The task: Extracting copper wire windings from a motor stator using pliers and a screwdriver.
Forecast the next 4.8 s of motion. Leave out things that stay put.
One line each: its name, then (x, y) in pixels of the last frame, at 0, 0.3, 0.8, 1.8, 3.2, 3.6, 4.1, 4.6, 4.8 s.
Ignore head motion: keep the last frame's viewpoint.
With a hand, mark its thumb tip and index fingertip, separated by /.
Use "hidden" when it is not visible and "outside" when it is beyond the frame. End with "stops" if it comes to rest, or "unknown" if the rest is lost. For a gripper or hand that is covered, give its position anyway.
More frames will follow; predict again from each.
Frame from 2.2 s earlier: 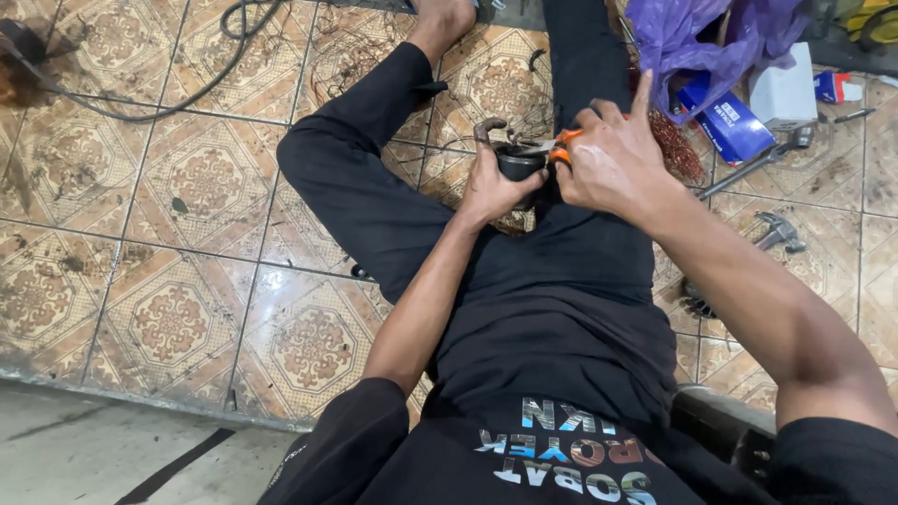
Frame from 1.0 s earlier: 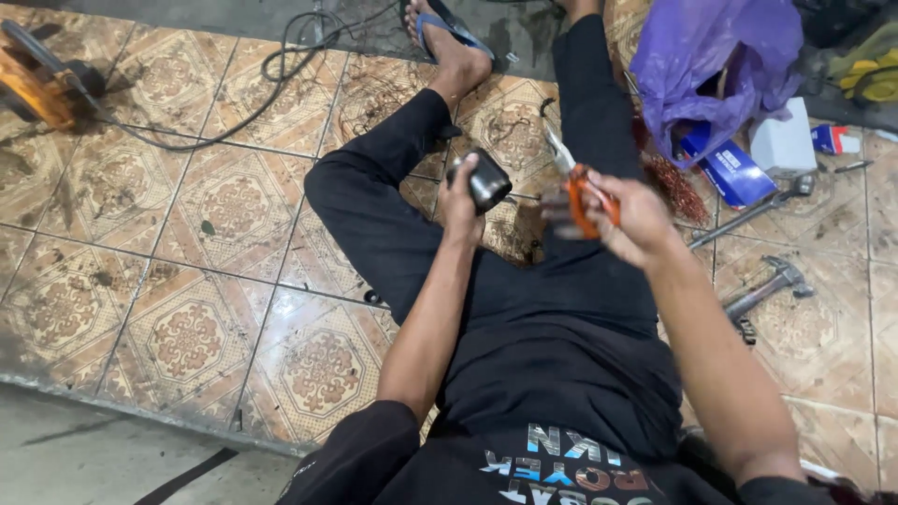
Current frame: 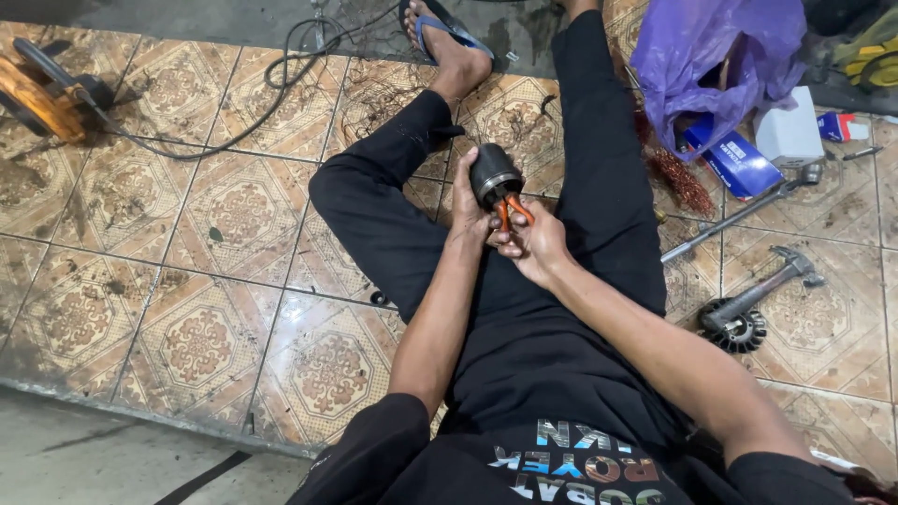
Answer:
black cylindrical motor stator: (494, 175) (491, 170) (465, 165) (499, 171) (480, 177) (486, 177) (511, 184) stops
orange-handled long-nose pliers: (507, 209) (509, 214) (494, 220) (524, 215) (511, 207) (538, 232) (565, 166) (553, 177) (566, 166)
left hand: (471, 143)/(487, 152) (464, 139)/(482, 146) (435, 144)/(453, 148) (473, 144)/(492, 153) (453, 153)/(474, 162) (475, 147)/(476, 152) (542, 185)/(499, 148) (549, 200)/(508, 151) (546, 196)/(506, 151)
right hand: (525, 198)/(526, 218) (512, 214)/(519, 243) (504, 237)/(510, 260) (537, 218)/(537, 241) (528, 193)/(525, 209) (535, 215)/(542, 230) (573, 184)/(589, 194) (561, 186)/(580, 195) (575, 178)/(586, 190)

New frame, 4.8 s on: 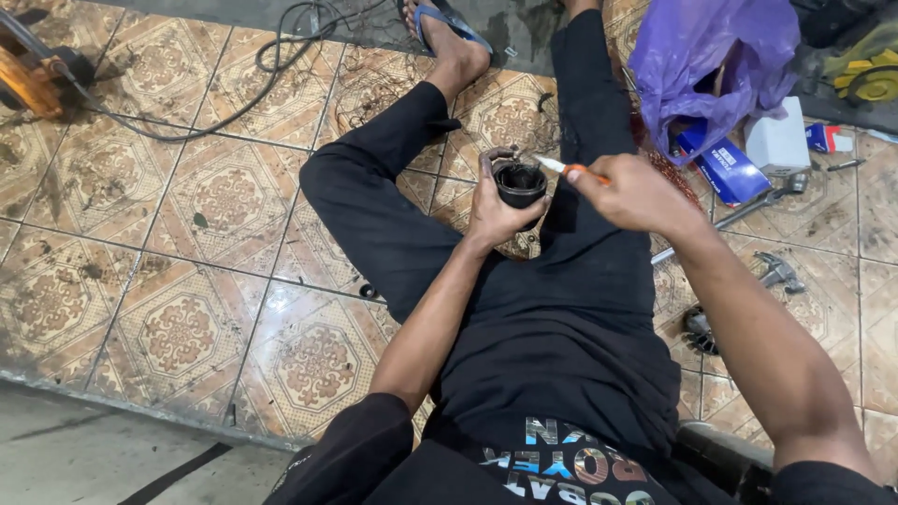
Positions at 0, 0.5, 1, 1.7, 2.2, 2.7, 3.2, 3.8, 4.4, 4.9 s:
black cylindrical motor stator: (521, 185) (527, 184) (507, 175) (485, 182) (488, 183) (479, 175) (471, 176) (492, 179) (496, 190) (520, 193)
orange-handled long-nose pliers: (571, 171) (636, 90) (637, 116) (548, 235) (511, 221) (502, 221) (528, 229) (521, 213) (549, 245) (577, 200)
left hand: (549, 200)/(511, 153) (552, 204)/(517, 159) (534, 183)/(502, 162) (465, 149)/(473, 163) (473, 151)/(484, 162) (456, 142)/(473, 154) (449, 148)/(466, 157) (477, 149)/(490, 155) (476, 149)/(486, 163) (564, 207)/(519, 177)
right hand: (579, 184)/(589, 196) (663, 81)/(635, 87) (664, 117)/(639, 126) (585, 212)/(577, 241) (534, 199)/(534, 219) (519, 213)/(518, 240) (534, 250)/(538, 266) (528, 219)/(527, 244) (561, 237)/(560, 251) (579, 230)/(598, 228)

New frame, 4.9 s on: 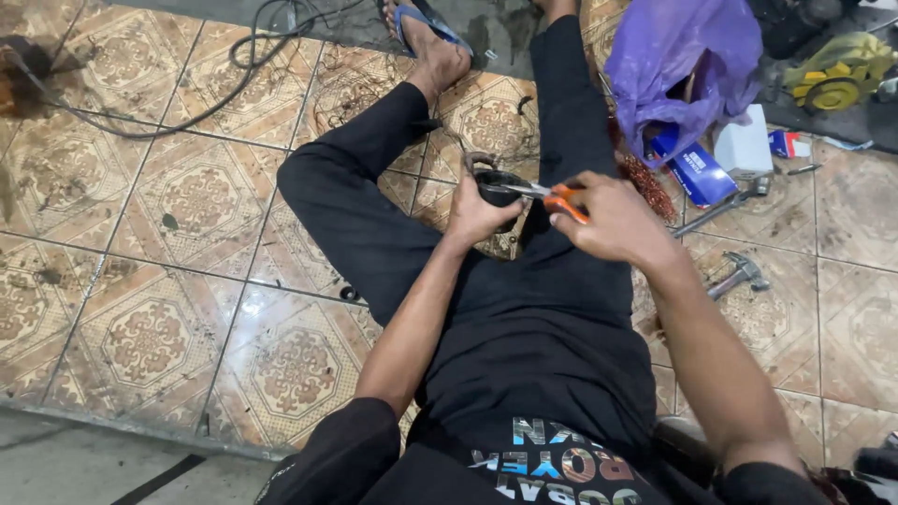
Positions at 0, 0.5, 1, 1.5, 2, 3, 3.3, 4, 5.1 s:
black cylindrical motor stator: (498, 188) (505, 189) (512, 193) (492, 181) (477, 190) (468, 197) (468, 198) (465, 192) (476, 170)
orange-handled long-nose pliers: (554, 196) (525, 186) (600, 108) (618, 121) (582, 151) (532, 251) (521, 249) (522, 249) (493, 204)
left hand: (542, 203)/(497, 172) (541, 207)/(494, 159) (547, 214)/(505, 163) (523, 199)/(485, 164) (496, 176)/(468, 177) (463, 160)/(456, 177) (455, 162)/(457, 178) (453, 157)/(459, 169) (469, 137)/(473, 148)
right hand: (557, 226)/(574, 224) (528, 212)/(548, 211) (602, 123)/(604, 151) (631, 112)/(625, 135) (598, 137)/(595, 158) (527, 223)/(534, 257) (523, 236)/(530, 263) (528, 226)/(527, 246) (508, 186)/(502, 201)

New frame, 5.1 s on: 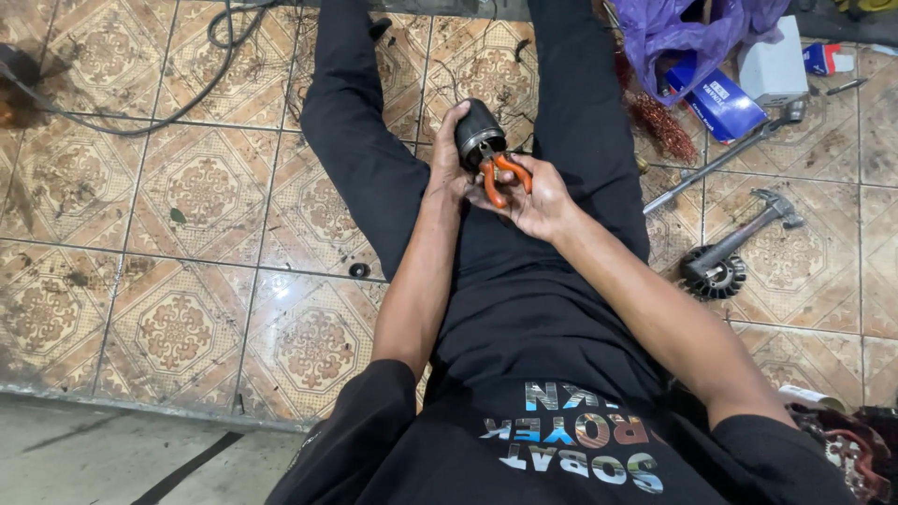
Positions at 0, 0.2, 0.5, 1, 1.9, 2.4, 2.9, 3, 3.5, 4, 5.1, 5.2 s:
black cylindrical motor stator: (477, 133) (477, 132) (465, 121) (459, 125) (463, 129) (464, 130) (475, 138) (477, 139) (482, 142) (481, 138) (453, 144) (452, 144)
orange-handled long-nose pliers: (495, 168) (494, 167) (488, 185) (503, 188) (496, 177) (494, 175) (511, 189) (511, 190) (514, 186) (512, 191) (503, 212) (512, 204)
left hand: (465, 98)/(472, 109) (460, 101)/(469, 108) (435, 92)/(449, 106) (433, 95)/(447, 105) (438, 99)/(457, 103) (444, 95)/(462, 98) (453, 103)/(469, 109) (456, 103)/(473, 106) (464, 114)/(476, 114) (463, 105)/(475, 107) (419, 117)/(442, 123) (419, 115)/(438, 122)
right hand: (511, 148)/(505, 164) (507, 151)/(505, 170) (492, 175)/(503, 209) (519, 170)/(526, 189) (512, 151)/(516, 178) (513, 157)/(516, 182) (528, 173)/(528, 192) (523, 170)/(522, 190) (529, 164)/(524, 188) (525, 166)/(526, 201) (499, 196)/(504, 225) (512, 208)/(519, 230)

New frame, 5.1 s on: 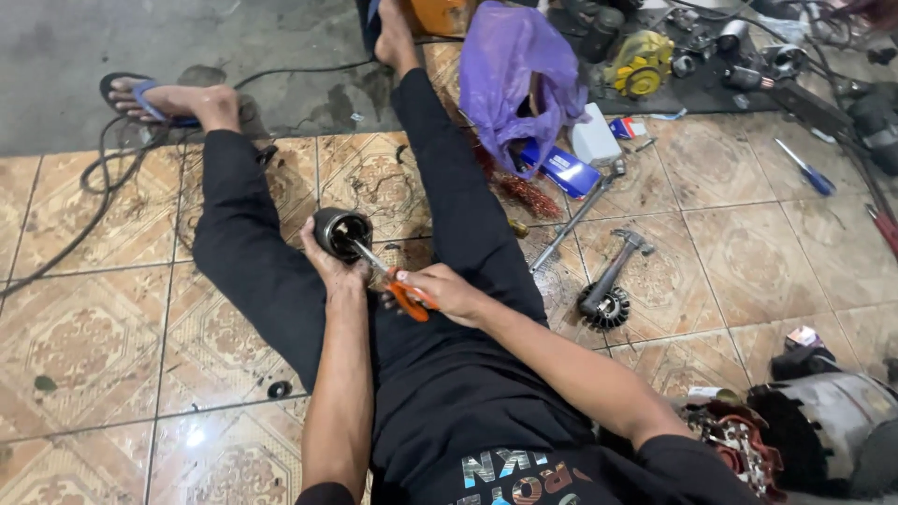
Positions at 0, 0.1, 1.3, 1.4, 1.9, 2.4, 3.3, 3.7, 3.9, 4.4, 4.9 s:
black cylindrical motor stator: (341, 233) (339, 233) (360, 225) (363, 224) (370, 224) (385, 229) (390, 230) (387, 223) (384, 223) stops
orange-handled long-nose pliers: (396, 283) (403, 275) (405, 262) (401, 264) (417, 262) (421, 202) (414, 210) (415, 185) (410, 158) (403, 153) (411, 217)
left hand: (302, 215)/(327, 217) (301, 213)/(322, 216) (324, 206)/(343, 211) (331, 201)/(348, 207) (353, 200)/(361, 204) (416, 227)/(357, 205) (427, 233)/(380, 211) (418, 236)/(368, 197) (408, 235)/(363, 192) (402, 228)/(349, 198) (407, 226)/(353, 198)
right hand: (388, 270)/(399, 294) (404, 278)/(415, 296) (408, 280)/(420, 278) (402, 280)/(421, 286) (408, 249)/(425, 265) (427, 220)/(445, 216) (424, 221)/(445, 218) (426, 192)/(441, 197) (421, 162)/(423, 178) (406, 152)/(418, 177) (416, 224)/(448, 234)

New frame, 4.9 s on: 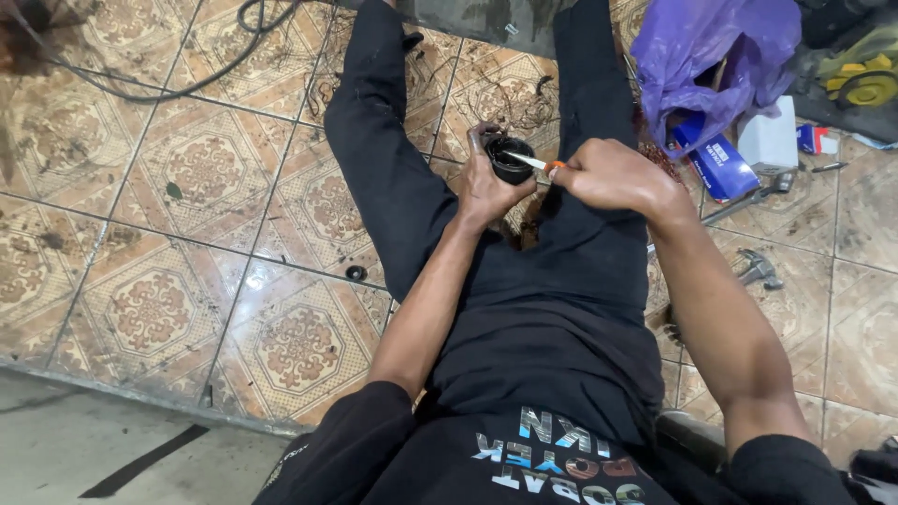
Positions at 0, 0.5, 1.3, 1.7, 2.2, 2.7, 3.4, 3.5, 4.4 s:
black cylindrical motor stator: (511, 160) (509, 157) (483, 148) (479, 150) (482, 152) (480, 151) (481, 152) (482, 152) (468, 144)
orange-handled long-nose pliers: (550, 167) (545, 153) (584, 186) (507, 208) (498, 185) (495, 192) (503, 199) (503, 197) (492, 211)
left hand: (538, 175)/(495, 125) (544, 174)/(495, 129) (490, 122)/(477, 133) (461, 115)/(473, 124) (471, 122)/(484, 134) (464, 114)/(474, 128) (464, 115)/(477, 125) (469, 116)/(474, 126) (447, 111)/(464, 121)
right hand: (553, 177)/(580, 200) (550, 161)/(572, 187) (609, 172)/(585, 182) (536, 188)/(535, 218) (523, 159)/(515, 180) (509, 176)/(506, 191) (525, 175)/(516, 200) (522, 178)/(513, 198) (491, 212)/(488, 242)

